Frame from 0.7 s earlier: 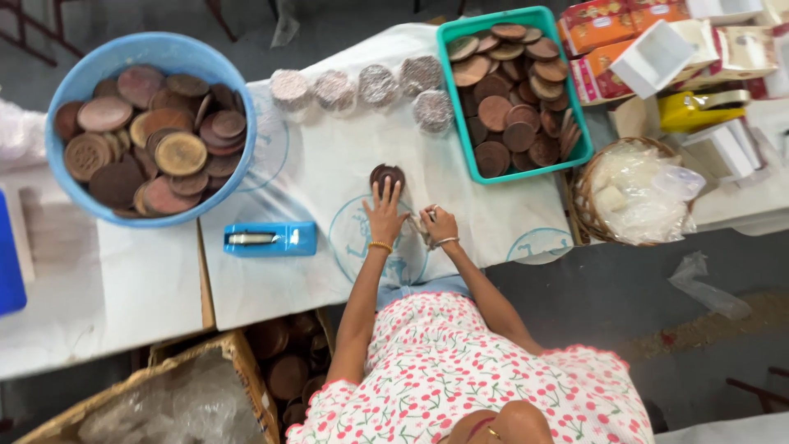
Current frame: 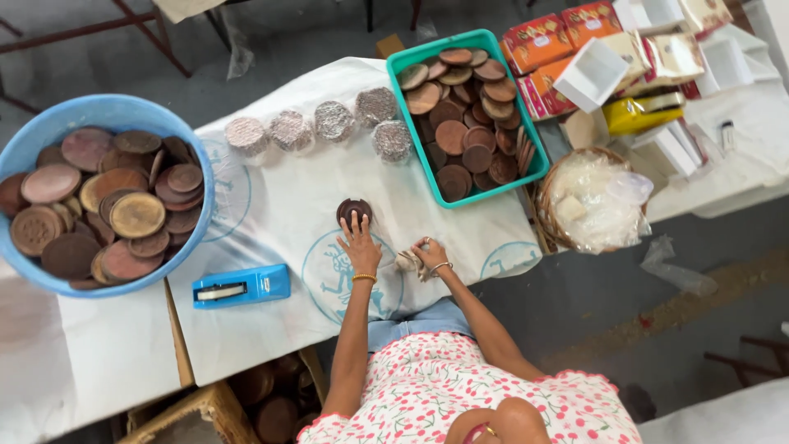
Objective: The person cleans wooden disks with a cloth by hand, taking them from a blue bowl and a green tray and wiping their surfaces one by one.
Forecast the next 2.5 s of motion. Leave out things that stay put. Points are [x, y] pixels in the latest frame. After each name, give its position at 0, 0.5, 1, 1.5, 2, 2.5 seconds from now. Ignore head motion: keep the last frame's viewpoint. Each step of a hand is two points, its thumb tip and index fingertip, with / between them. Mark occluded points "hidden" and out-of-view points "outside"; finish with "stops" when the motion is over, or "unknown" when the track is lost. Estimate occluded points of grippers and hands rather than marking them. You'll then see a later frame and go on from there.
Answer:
beige wiping cloth: [411, 261] [450, 172] [443, 156] [447, 149] [450, 165] [449, 158]
left hand: [380, 242]/[364, 212] [378, 250]/[357, 221] [299, 319]/[287, 309] outside [209, 439]/outside outside
right hand: [411, 247]/[416, 247] [447, 170]/[452, 159] [433, 175]/[442, 152] [440, 172]/[446, 148] [442, 186]/[448, 164] [445, 173]/[456, 148]

